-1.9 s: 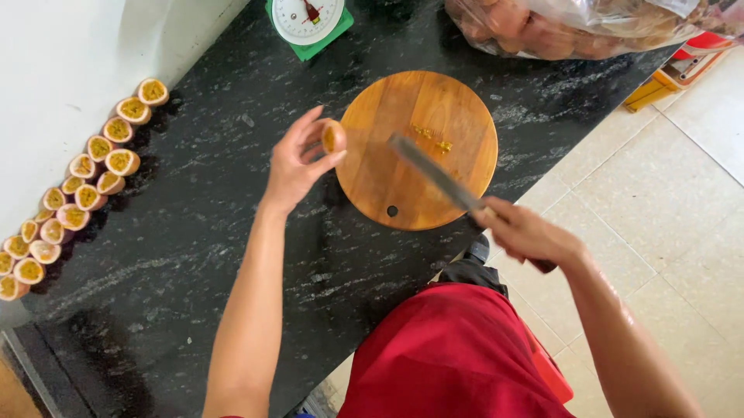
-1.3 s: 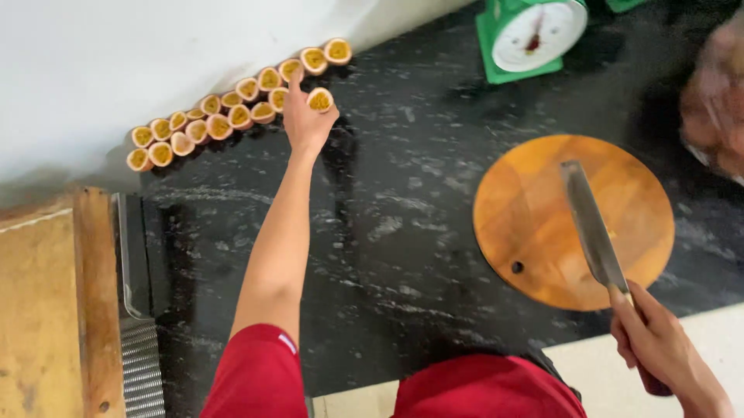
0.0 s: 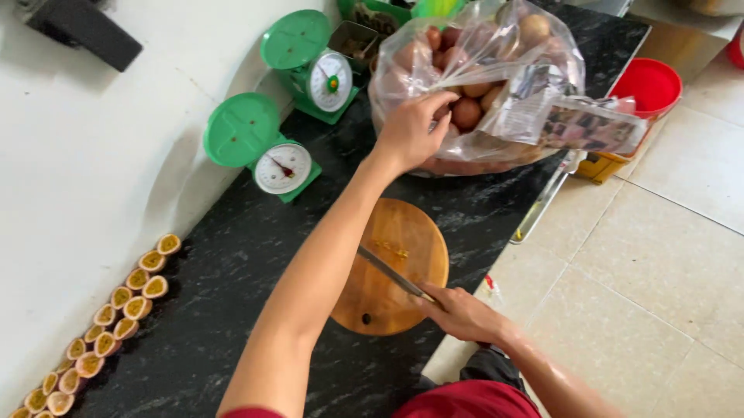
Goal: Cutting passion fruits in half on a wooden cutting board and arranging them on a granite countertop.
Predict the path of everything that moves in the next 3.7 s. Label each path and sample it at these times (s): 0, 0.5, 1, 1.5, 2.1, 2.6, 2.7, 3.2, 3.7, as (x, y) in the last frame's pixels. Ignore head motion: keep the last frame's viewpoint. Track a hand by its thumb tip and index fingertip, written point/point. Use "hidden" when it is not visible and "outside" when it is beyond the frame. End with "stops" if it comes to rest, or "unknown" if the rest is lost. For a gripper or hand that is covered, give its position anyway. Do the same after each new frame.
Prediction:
kitchen knife: (401, 281) (410, 306) (412, 285) (395, 291) (368, 302) (337, 296) (336, 296) (337, 293) (346, 300)
purple passion fruit: hidden hidden (342, 125) (317, 268) (332, 285) stops
clear plastic bag of passion fruits: (477, 91) (474, 114) (472, 121) (457, 139) stops
left hand: (448, 116)/(453, 93) (382, 119)/(378, 105) (364, 120)/(355, 123) (297, 254)/(312, 253) (323, 274)/(327, 280) (321, 279)/(326, 284) (330, 277)/(331, 284) (324, 277)/(331, 282) (318, 279)/(321, 280)
right hand: (419, 300)/(417, 290) (436, 324)/(430, 316) (435, 301)/(433, 295) (412, 314)/(413, 306) (386, 326)/(388, 307) (353, 323)/(352, 303) (353, 324)/(352, 302) (355, 320)/(358, 305) (363, 324)/(366, 310)

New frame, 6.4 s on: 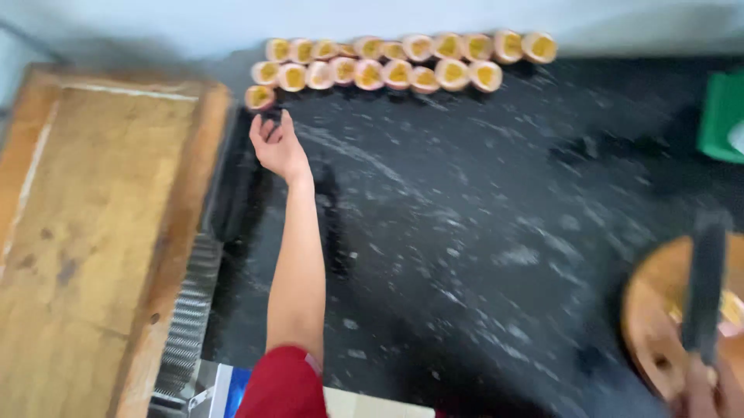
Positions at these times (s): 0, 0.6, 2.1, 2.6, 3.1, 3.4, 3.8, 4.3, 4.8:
kitchen knife: hidden outside hidden hidden hidden (719, 339) outside outside (731, 363)
purple passion fruit half: (730, 313) (685, 293) (237, 131) (241, 127) (232, 109) stops
left hand: (285, 115)/(257, 116) (686, 321)/(714, 278) (259, 130)/(218, 121) (262, 128)/(214, 116) (371, 150)/(345, 125) outside outside outside outside

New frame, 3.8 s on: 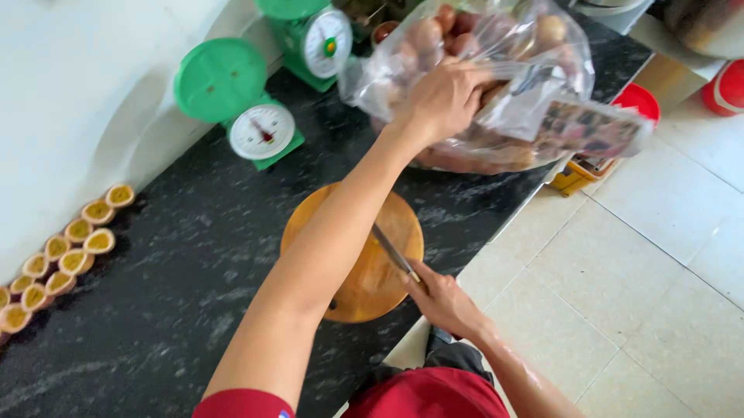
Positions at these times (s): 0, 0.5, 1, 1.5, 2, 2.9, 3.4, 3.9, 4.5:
kitchen knife: (398, 258) (415, 260) (368, 274) (330, 274) (311, 274) (311, 275) (328, 292) (330, 292) (322, 281)
orange-brown passion fruit: hidden hidden (297, 183) (319, 257) (322, 255) (322, 256) (310, 261) (285, 274) (239, 285)
clear plastic bag of passion fruits: (482, 87) (472, 89) (452, 120) stops
left hand: (472, 97)/(477, 86) (473, 87)/(487, 68) (254, 173)/(287, 181) (290, 255)/(293, 261) (291, 255)/(298, 261) (294, 259)/(298, 263) (281, 258)/(289, 262) (294, 284)/(260, 259) (240, 304)/(201, 289)
right hand: (406, 277)/(408, 260) (421, 278)/(416, 262) (382, 305)/(386, 284) (346, 305)/(348, 285) (329, 304)/(329, 282) (327, 304)/(332, 288) (340, 313)/(344, 297) (345, 315)/(349, 298) (339, 304)/(343, 301)

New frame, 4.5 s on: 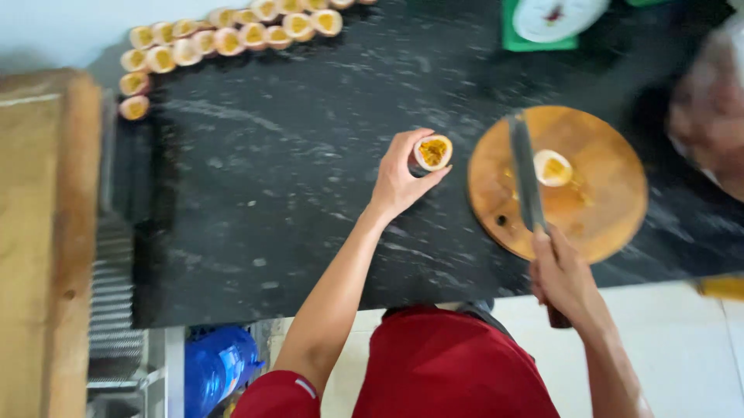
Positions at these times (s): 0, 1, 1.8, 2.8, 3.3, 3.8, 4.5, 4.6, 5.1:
kitchen knife: (531, 203) (516, 174) (603, 206) (600, 236) (569, 230) (585, 232) (623, 237) (628, 232) (664, 241)
orange-brown passion fruit: (432, 152) (189, 83) (165, 86) stops
passion fruit half: (552, 168) (552, 168) (552, 168) (378, 123) (172, 116) (156, 93) hidden hidden hidden
left hand: (444, 169)/(428, 131) (193, 84)/(154, 73) (507, 175)/(501, 139) (375, 136)/(355, 98) (197, 122)/(153, 109) (180, 109)/(132, 81) outside outside outside
right hand: (540, 234)/(531, 234) (529, 216)/(528, 210) (602, 234)/(583, 249) (608, 268)/(591, 266) (547, 274)/(542, 257) unknown

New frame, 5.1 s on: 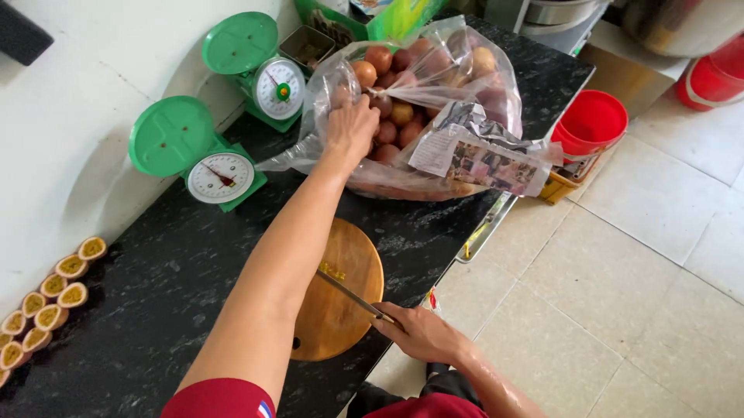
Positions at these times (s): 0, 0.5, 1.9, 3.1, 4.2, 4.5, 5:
kitchen knife: (358, 300) (332, 305) (272, 309) (289, 323) (305, 290) (350, 264) (308, 276)
reddish passion fruit: hidden (255, 203) (287, 291) (265, 302) outside outside outside
left hand: (368, 128)/(370, 121) (216, 219)/(242, 207) (260, 294)/(268, 300) (257, 321)/(238, 301) outside outside outside
right hand: (377, 324)/(375, 309) (351, 333)/(352, 312) (291, 346)/(295, 324) (306, 354)/(309, 333) (326, 322)/(334, 322) (371, 295)/(380, 292) (330, 308)/(338, 310)

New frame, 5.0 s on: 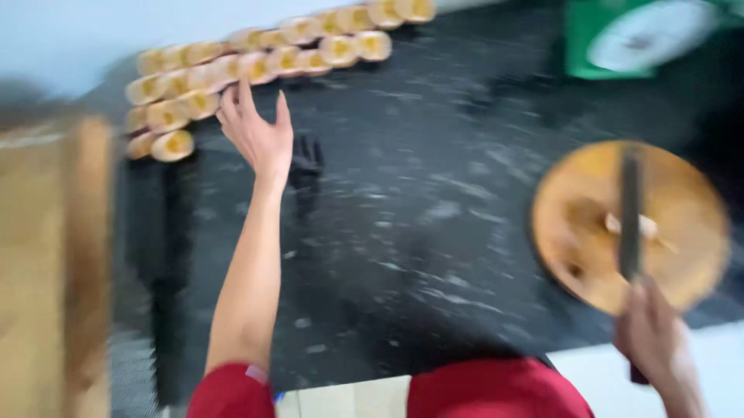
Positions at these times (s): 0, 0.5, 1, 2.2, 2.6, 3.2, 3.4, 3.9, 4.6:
kitchen knife: (630, 238) (702, 303) (628, 315) hidden (632, 249) (699, 286) (718, 300) (730, 294) (634, 292)
passion fruit half: (634, 225) (641, 243) (564, 166) (240, 94) (246, 91) stops
yellowish whole passion fruit: hidden hidden hidden hidden hidden hidden hidden outside (560, 199)
left hand: (290, 103)/(251, 78) (627, 263)/(643, 217) (572, 184)/(551, 129) (253, 103)/(218, 69) (321, 115)/(298, 83) outside outside outside (547, 165)/(573, 193)
right hand: (640, 290)/(627, 292) (709, 342)/(682, 335) (661, 348)/(633, 338) unknown

